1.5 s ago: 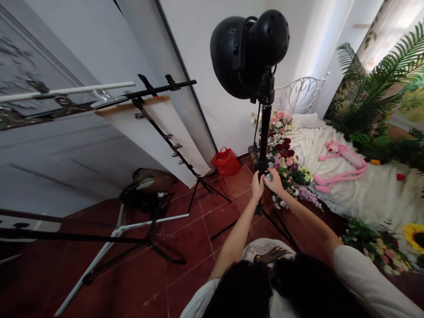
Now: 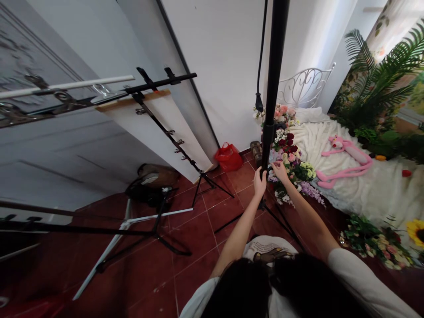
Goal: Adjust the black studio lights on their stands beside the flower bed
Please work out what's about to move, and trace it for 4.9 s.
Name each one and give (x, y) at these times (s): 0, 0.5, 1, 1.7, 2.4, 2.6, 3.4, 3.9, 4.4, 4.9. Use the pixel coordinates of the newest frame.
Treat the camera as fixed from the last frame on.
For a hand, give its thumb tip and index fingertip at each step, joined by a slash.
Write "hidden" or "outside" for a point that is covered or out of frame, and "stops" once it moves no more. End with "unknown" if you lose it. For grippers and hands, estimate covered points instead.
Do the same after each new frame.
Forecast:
black dome studio lamp on stand: (276, 55) (377, 225) stops
left hand: (264, 172)/(262, 167) (281, 192)/(280, 193) (365, 265)/(361, 262) (397, 311)/(399, 307) (394, 312)/(400, 307) (394, 311)/(402, 307) (396, 314)/(398, 308) (383, 297)/(389, 292) (301, 195)/(303, 191) (265, 184)/(268, 183)
right hand: (271, 164)/(273, 163) (302, 195)/(296, 196) (363, 291)/(352, 284) outside outside outside outside (359, 304)/(367, 306) (317, 208)/(317, 206) (281, 185)/(280, 183)

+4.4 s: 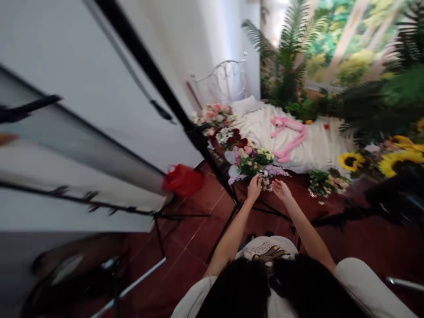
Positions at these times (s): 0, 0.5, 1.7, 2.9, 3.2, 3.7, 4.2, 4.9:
black dome studio lamp on stand: (142, 55) (142, 55) outside outside outside (2, 28) (296, 175) (296, 175)
left hand: (261, 179)/(262, 175) (225, 186)/(228, 184) (218, 175)/(217, 171) (218, 177)/(217, 171) (219, 177)/(216, 172) (219, 176)/(216, 171) (236, 184)/(235, 184) (305, 195)/(304, 193)
right hand: (278, 182)/(277, 180) (241, 179)/(240, 178) (226, 171)/(223, 169) (209, 176)/(211, 171) (223, 169)/(222, 166) (220, 165)/(226, 164) (257, 173)/(259, 173) (315, 208)/(315, 210)

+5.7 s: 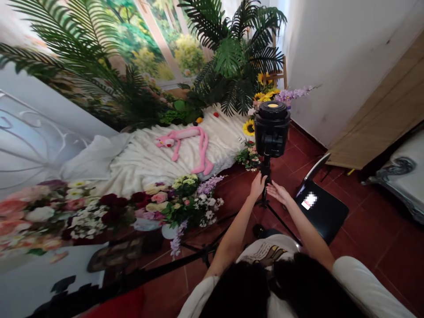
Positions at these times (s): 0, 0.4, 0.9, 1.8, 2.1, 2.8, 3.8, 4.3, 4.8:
black boxy LED studio light on stand: (272, 129) (272, 130) (279, 78) (276, 75) (277, 74) (273, 79) stops
left hand: (266, 176)/(266, 173) (266, 177)/(266, 173) (266, 176)/(266, 171) (267, 176)/(266, 171) (266, 176)/(266, 171) (213, 189)/(215, 184) (118, 301)/(113, 299) (112, 289)/(103, 290) (116, 288)/(104, 290)
right hand: (271, 182)/(269, 186) (268, 180)/(271, 173) (262, 155)/(264, 150) (272, 181)/(274, 179) (271, 182)/(273, 182) (234, 183)/(233, 182) (136, 249)/(135, 251) (125, 266)/(115, 272) (111, 290)/(101, 288)

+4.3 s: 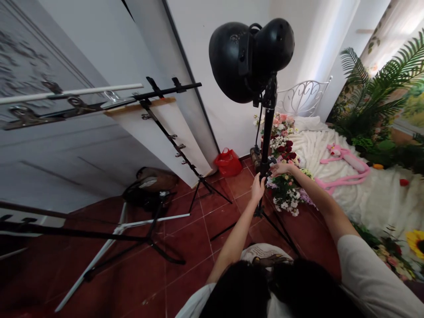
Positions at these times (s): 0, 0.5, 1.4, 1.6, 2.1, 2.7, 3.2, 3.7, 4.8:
black dome studio lamp on stand: (250, 58) (253, 62) (279, 32) (279, 31) (277, 38) (273, 76) stops
left hand: (264, 178)/(262, 173) (263, 179)/(262, 173) (263, 176)/(262, 173) (263, 176)/(263, 173) (264, 177)/(262, 173) (279, 194)/(278, 195) (353, 255)/(350, 254) outside outside/(394, 317)
right hand: (271, 177)/(268, 174) (265, 178)/(265, 173) (270, 165)/(267, 162) (271, 172)/(269, 170) (271, 168)/(272, 168) (292, 196)/(290, 197) (351, 278)/(345, 276) outside outside

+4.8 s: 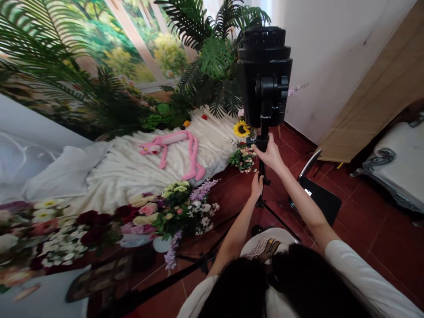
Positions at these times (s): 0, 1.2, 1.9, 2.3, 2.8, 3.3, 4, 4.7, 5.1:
black boxy LED studio light on stand: (264, 79) (262, 128) stops
left hand: (262, 175)/(261, 171) (261, 178)/(259, 172) (179, 228)/(182, 223) (147, 278)/(154, 266) outside outside outside outside outside
right hand: (253, 145)/(260, 134) (269, 183)/(270, 183) (204, 199)/(203, 201) (173, 231)/(171, 233) (112, 283)/(118, 278) (108, 296)/(102, 296) outside outside/(77, 311) (87, 306)/(97, 292)

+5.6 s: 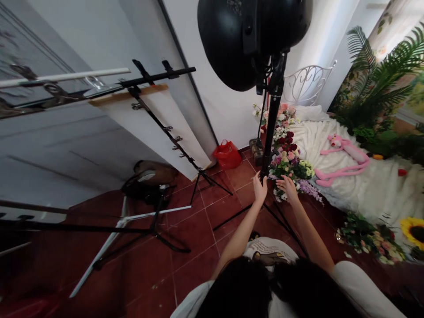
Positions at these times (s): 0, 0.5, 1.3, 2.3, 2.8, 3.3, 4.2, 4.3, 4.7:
left hand: (265, 178)/(261, 172) (312, 205)/(311, 205) (391, 309)/(390, 305) (389, 303)/(393, 300) (387, 303)/(393, 300) (387, 304)/(392, 300) (312, 202)/(310, 204) (301, 196)/(299, 199) (267, 181)/(267, 182)
right hand: (285, 177)/(282, 177) (323, 224)/(322, 223) (381, 317)/(376, 314) outside outside unknown

